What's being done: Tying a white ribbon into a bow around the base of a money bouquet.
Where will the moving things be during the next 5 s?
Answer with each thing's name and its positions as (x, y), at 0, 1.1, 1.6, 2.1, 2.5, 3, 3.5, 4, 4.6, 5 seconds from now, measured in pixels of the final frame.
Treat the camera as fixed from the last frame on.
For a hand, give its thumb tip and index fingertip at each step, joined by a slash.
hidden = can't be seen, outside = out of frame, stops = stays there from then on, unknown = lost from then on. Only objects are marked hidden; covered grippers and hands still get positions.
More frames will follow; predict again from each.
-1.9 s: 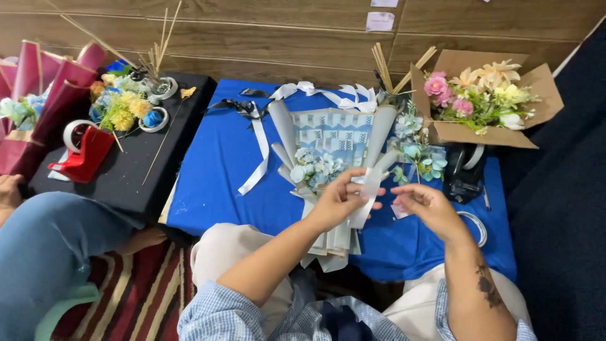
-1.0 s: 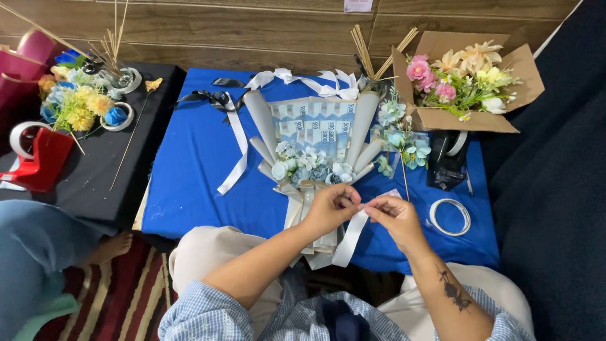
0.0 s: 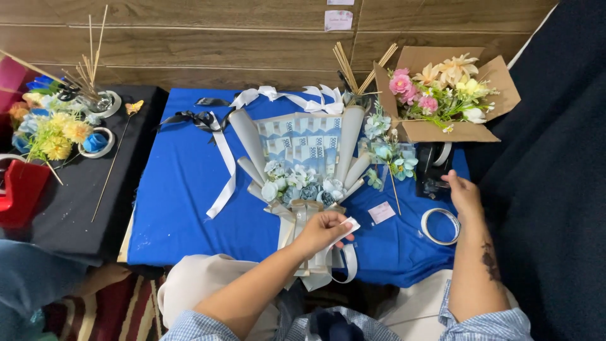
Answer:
left hand: (352, 225)/(353, 226) (353, 233)/(354, 236) (353, 231)/(353, 234) (353, 231)/(352, 230) (354, 229)/(353, 226) (352, 223)/(351, 219) (351, 221)/(347, 216) (352, 221)/(350, 216) stops
right hand: (450, 170)/(443, 176) (440, 185)/(443, 189) (442, 187)/(446, 189) (439, 190)/(445, 193) (439, 191)/(445, 192) (431, 193)/(435, 196) (366, 211)/(368, 180) (358, 214)/(362, 183) (358, 217)/(358, 185) (354, 218)/(355, 187)

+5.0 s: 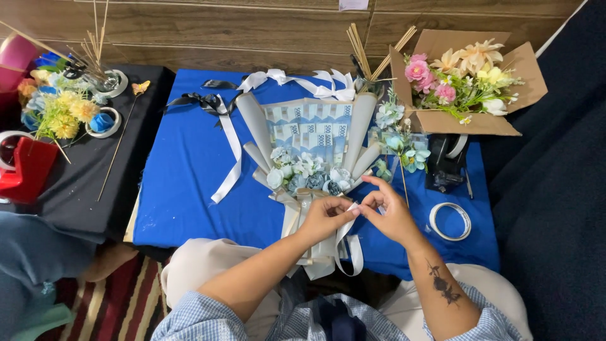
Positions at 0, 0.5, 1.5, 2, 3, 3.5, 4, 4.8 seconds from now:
left hand: (361, 213)/(358, 208) (354, 201)/(353, 201) (356, 203)/(355, 201) (360, 215)/(349, 203) (352, 207)/(353, 205) stops
right hand: (359, 208)/(361, 176) (369, 196)/(363, 188) (353, 214)/(356, 213) (359, 224)/(354, 208) (478, 165)/(477, 164) (458, 167)/(463, 166) (449, 178)/(455, 183) (458, 185)/(464, 185)

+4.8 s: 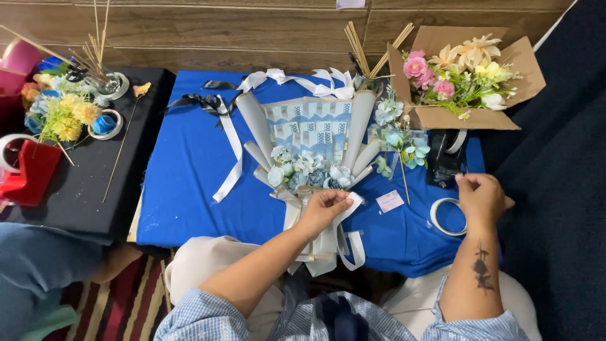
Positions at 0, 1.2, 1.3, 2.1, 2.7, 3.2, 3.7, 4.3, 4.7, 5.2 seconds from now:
white satin ribbon: (347, 240) (352, 244) (352, 244) (351, 243) (344, 242) (376, 226) (395, 244) (366, 242) (366, 239) hidden
money bouquet with blue flowers: (310, 166) (310, 166) (310, 166) (310, 166) (310, 166) (310, 166) (310, 166) (315, 165) (321, 156) (326, 153)
left hand: (355, 202)/(355, 198) (359, 211)/(358, 205) (361, 211)/(359, 206) (352, 197)/(352, 198) (349, 189)/(347, 182) (299, 186)/(292, 174) (295, 217)/(282, 227) (303, 210)/(295, 210) (316, 215)/(308, 194) (289, 212)/(308, 195)
right hand: (458, 180)/(464, 180) (362, 206)/(362, 176) (362, 207)/(361, 178) (353, 205)/(356, 198) (357, 196)/(358, 175) (372, 200)/(372, 196) (376, 216)/(373, 214) (327, 211)/(332, 217) (340, 207)/(344, 205) (346, 216)/(346, 199)

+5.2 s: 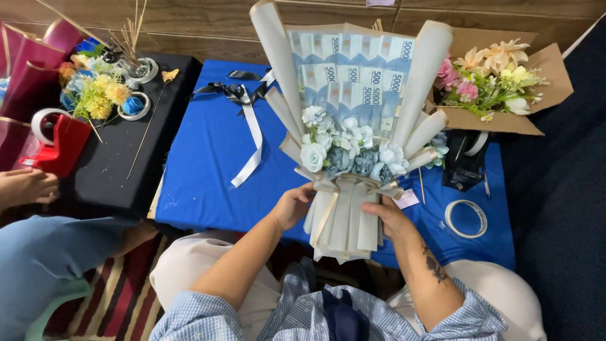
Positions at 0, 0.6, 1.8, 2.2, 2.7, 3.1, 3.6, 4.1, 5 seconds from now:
white satin ribbon: hidden hidden (372, 212) (374, 209) (382, 203) (375, 204) (378, 202) (377, 201) (372, 200)
money bouquet with blue flowers: (348, 144) (334, 150) (340, 161) stops
left hand: (308, 198)/(328, 183) (313, 192)/(314, 193) (297, 191)/(297, 192) (295, 191)/(296, 192) (295, 195)/(291, 195) (291, 196)/(289, 194) (289, 195)/(287, 191) (288, 186)/(287, 186) (310, 192)/(305, 189)
right hand: (363, 207)/(363, 191) (346, 203)/(347, 195) (378, 222)/(377, 213) (393, 220)/(391, 212) (408, 191)/(407, 185) (394, 203)/(393, 197) (395, 199)/(405, 187) (391, 201)/(398, 188) (378, 199)/(386, 184)

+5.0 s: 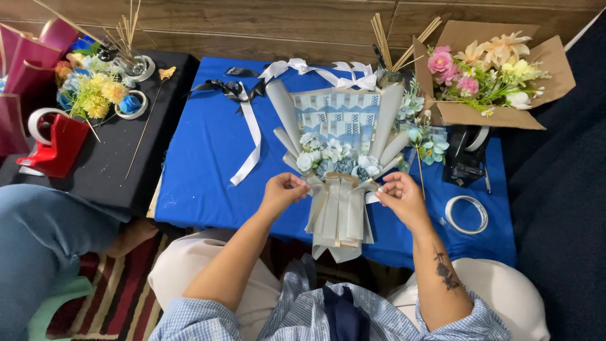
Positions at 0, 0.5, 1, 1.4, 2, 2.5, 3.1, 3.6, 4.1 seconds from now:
white satin ribbon: (371, 197) (360, 200) (340, 194) (339, 194) (341, 192) (341, 192) (333, 190) stops
left hand: (309, 189)/(303, 187) (324, 197)/(322, 194) (340, 207)/(334, 195) (342, 217)/(339, 194) (346, 230)/(342, 194) (352, 233)/(343, 196) (352, 235)/(342, 194) (363, 240)/(345, 198) (364, 247)/(343, 198)
right hand: (377, 196)/(385, 180) (356, 201)/(361, 193) (349, 203)/(349, 187) (359, 206)/(344, 200) (363, 208)/(344, 198) (363, 205)/(344, 197) (362, 206)/(344, 198) (360, 202)/(351, 190) (357, 201)/(348, 184)

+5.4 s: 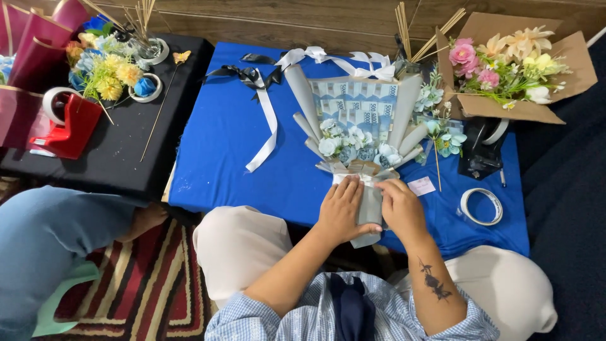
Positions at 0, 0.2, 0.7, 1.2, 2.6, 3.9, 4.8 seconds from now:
left hand: (382, 232)/(362, 183) (378, 228)/(362, 184) (368, 211)/(357, 177) (350, 187)/(352, 187) (364, 195)/(362, 186) (371, 211)/(362, 188) (369, 210)/(359, 183)
right hand: (387, 192)/(375, 186) (381, 197)/(368, 182) (378, 196)/(364, 184) (377, 195)/(365, 182) (377, 198)/(363, 191) (383, 187)/(363, 179) (430, 174)/(428, 157)

